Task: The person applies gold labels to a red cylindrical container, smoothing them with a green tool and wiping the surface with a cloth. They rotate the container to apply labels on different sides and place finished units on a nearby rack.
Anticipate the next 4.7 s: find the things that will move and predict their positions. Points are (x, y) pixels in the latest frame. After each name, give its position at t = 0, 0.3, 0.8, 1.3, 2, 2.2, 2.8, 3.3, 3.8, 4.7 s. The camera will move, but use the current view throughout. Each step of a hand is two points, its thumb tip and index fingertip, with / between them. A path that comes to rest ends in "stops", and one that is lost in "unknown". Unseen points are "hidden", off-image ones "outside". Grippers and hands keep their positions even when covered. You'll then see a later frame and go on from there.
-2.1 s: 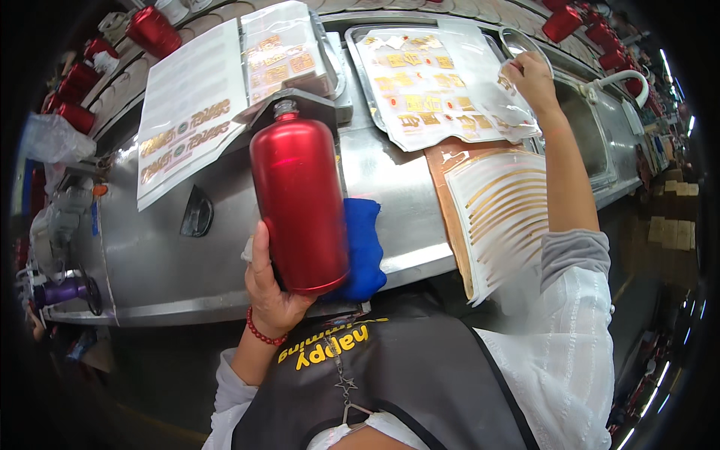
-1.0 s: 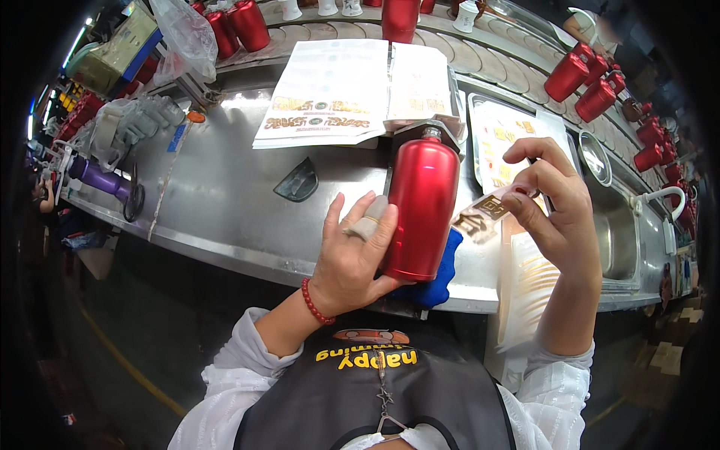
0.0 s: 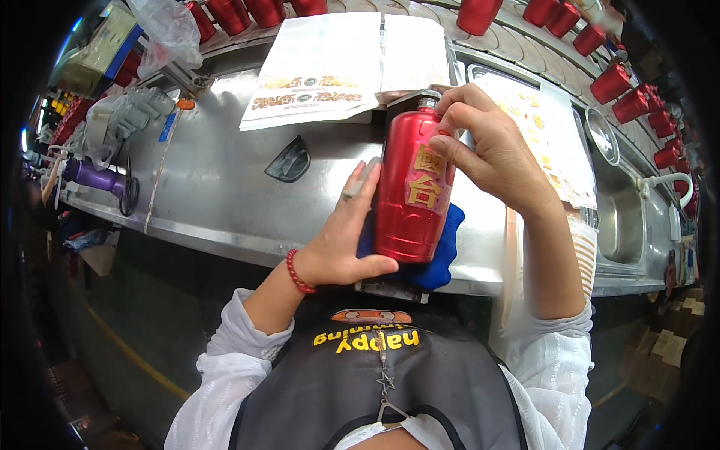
left hand: (400, 255)/(374, 161) (414, 182)/(386, 128) (415, 183)/(394, 126) (417, 188)/(388, 131) (412, 150)/(396, 114) (414, 163)/(395, 118) (414, 130)/(408, 117) (421, 128)/(410, 98) (412, 116)/(403, 94) (415, 129)/(411, 106)
right hand: (432, 142)/(447, 135) (426, 142)/(443, 134) (424, 138)/(442, 130) (424, 139)/(442, 131) (436, 168)/(455, 124) (435, 174)/(454, 127) (434, 165)/(451, 130) (440, 162)/(458, 114) (442, 178)/(452, 127) (431, 199)/(439, 140)

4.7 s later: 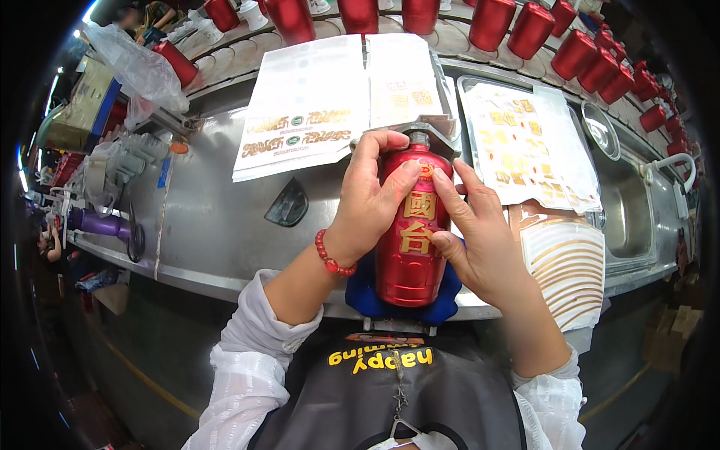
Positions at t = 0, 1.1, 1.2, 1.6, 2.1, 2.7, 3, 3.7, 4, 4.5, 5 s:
left hand: (409, 167)/(402, 140) (408, 156)/(417, 144) (407, 154)/(415, 146) (413, 158)/(412, 153) (409, 159)/(405, 143) (413, 235)/(379, 166) (402, 228)/(384, 166) (405, 226)/(383, 167) (404, 195)/(386, 154) (410, 195)/(386, 153) (414, 222)/(383, 155)
right hand: (431, 237)/(434, 177) (430, 242)/(439, 178) (430, 242)/(437, 178) (430, 239)/(433, 181) (442, 239)/(450, 179) (434, 232)/(450, 180) (439, 229)/(449, 178) (439, 230)/(449, 178) (430, 205)/(455, 163) (436, 203)/(453, 163) (430, 232)/(450, 172)

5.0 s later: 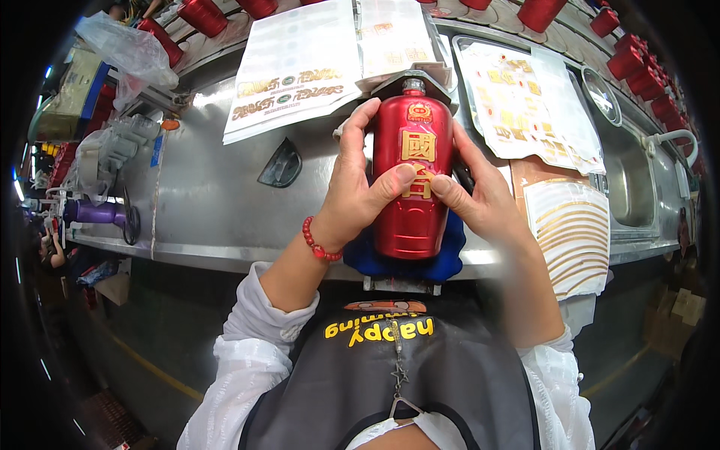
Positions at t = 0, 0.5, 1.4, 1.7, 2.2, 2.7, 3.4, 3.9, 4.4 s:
gold Chinese character label: (417, 161) (420, 164) (421, 167) (415, 146) (418, 163) (416, 157) (418, 155) stops
dark green scraper: (462, 178) (461, 180) (434, 72) (399, 163) (463, 148) (401, 186) (441, 215) (457, 183) (464, 191)
left hand: (412, 168)/(377, 107) (427, 194)/(440, 129) (421, 187)/(433, 142) (372, 177)/(367, 131) (404, 199)/(420, 137) (413, 265)/(382, 172) (415, 257)/(368, 169) (412, 255)/(367, 168) (428, 261)/(452, 198)
right hand: (430, 180)/(448, 123) (426, 189)/(451, 123) (427, 76)/(435, 64) (415, 180)/(423, 174) (459, 120)/(457, 129) (424, 199)/(421, 186) (439, 218)/(440, 204) (457, 161)/(453, 166) (469, 170)/(465, 171)

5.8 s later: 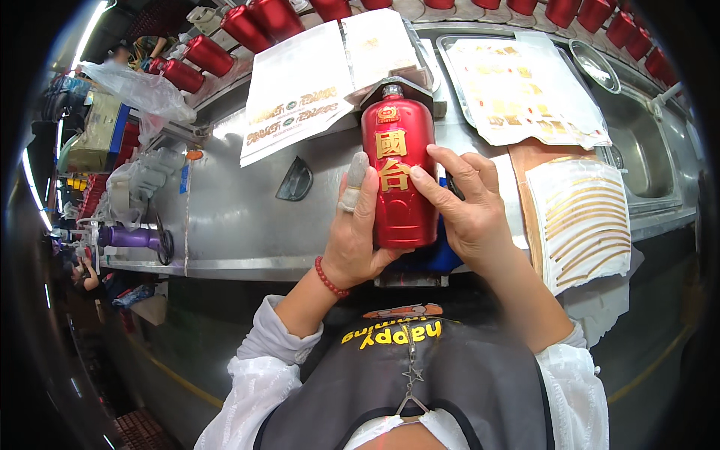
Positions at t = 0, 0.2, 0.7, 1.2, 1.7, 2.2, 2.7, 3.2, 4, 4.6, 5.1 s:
red bottle: (401, 171) (401, 171) (408, 174) (421, 176) (425, 177) (409, 171) (401, 172) stops
gold Chinese character label: (393, 157) (395, 152) (411, 163) (438, 169) (448, 174) (425, 158) (392, 160) stops
gold dragon band label with green seal: (291, 106) (291, 106) (291, 106) (299, 96) (337, 49) (295, 47) (296, 206) (402, 233) (389, 219) (398, 213) (401, 212)
dark green scraper: (453, 187) hidden hidden hidden hidden hidden hidden (496, 206) hidden hidden hidden
left hand: (413, 248)/(373, 170) (410, 259)/(414, 181) (431, 263)/(377, 166) (439, 261)/(387, 164) (436, 256)/(391, 165) (416, 255)/(370, 166) (360, 150)/(371, 145) (396, 223)/(387, 220) (380, 215)/(374, 219) (388, 205)/(381, 207) (389, 207)/(374, 208)
right hand: (443, 198)/(416, 175) (460, 203)/(439, 183) (486, 63)/(468, 58) (370, 53)/(342, 72) (356, 29)/(363, 18) (320, 13)/(323, 7) (384, 154)/(372, 99) (449, 216)/(470, 209) (446, 207)/(463, 210) (455, 199)/(468, 206) (457, 196)/(465, 195)

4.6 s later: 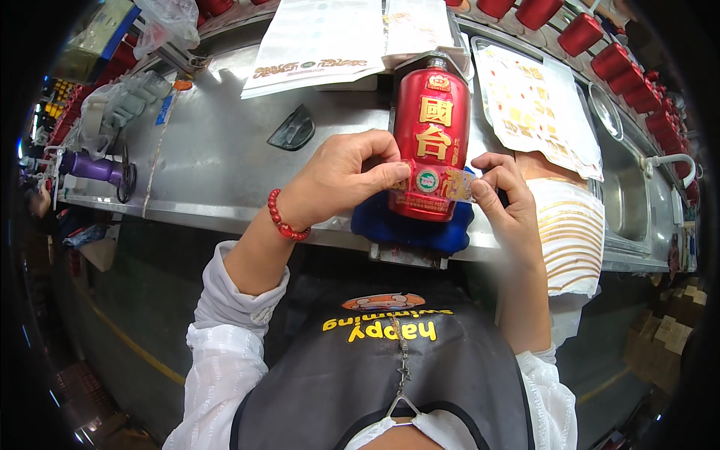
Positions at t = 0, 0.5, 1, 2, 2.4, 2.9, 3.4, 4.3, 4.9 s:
gold dragon band label with green seal: (426, 181) (426, 180) (434, 180) (434, 181) (434, 182) (430, 182) (421, 182) (406, 179) (439, 183)
dark green scraper: hidden hidden hidden (476, 194) (493, 196) (429, 194) (471, 207) hidden hidden
left hand: (406, 172)/(394, 174) (407, 175)/(386, 173) (407, 206)/(394, 124) (418, 196)/(393, 117) (409, 199)/(389, 117) (411, 225)/(392, 125) (418, 219)/(403, 141) (424, 219)/(394, 150) (430, 217)/(418, 131)
right hand: (471, 184)/(477, 195) (470, 183)/(475, 184) (468, 183)/(464, 148) (441, 201)/(462, 141) (490, 183)/(489, 166) (450, 206)/(449, 192) (469, 189)/(471, 182) unknown

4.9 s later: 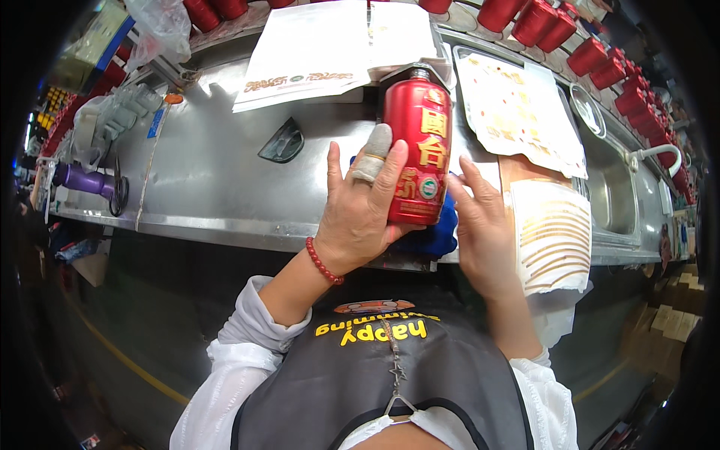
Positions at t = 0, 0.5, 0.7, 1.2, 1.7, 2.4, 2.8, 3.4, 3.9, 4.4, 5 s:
gold Chinese character label: (433, 135) (411, 131) (397, 129) (392, 129) (383, 128) hidden hidden hidden (385, 132) (407, 130) (434, 130)
gold dragon band label with green seal: (426, 187) (405, 184) (394, 183) (405, 183) (404, 183) (418, 186) (423, 187) (399, 184) (394, 181) (402, 183) (425, 185)
left hand: (419, 222)/(405, 140) (414, 227)/(383, 139) (408, 229)/(377, 143) (416, 230)/(377, 139) (409, 228)/(367, 142) (409, 221)/(413, 158) (408, 223)/(414, 158) (403, 224)/(368, 142) (405, 224)/(375, 141) (408, 223)/(379, 133) (411, 221)/(377, 139)
right hand: (461, 214)/(444, 176) (458, 223)/(444, 183) (457, 223)/(446, 182) (452, 221)/(443, 180) (468, 181)/(470, 165) (469, 189)/(471, 171) (461, 213)/(452, 175) (459, 173)/(465, 160) (445, 185)/(450, 169) (447, 179)/(451, 169) (450, 200)/(453, 173)

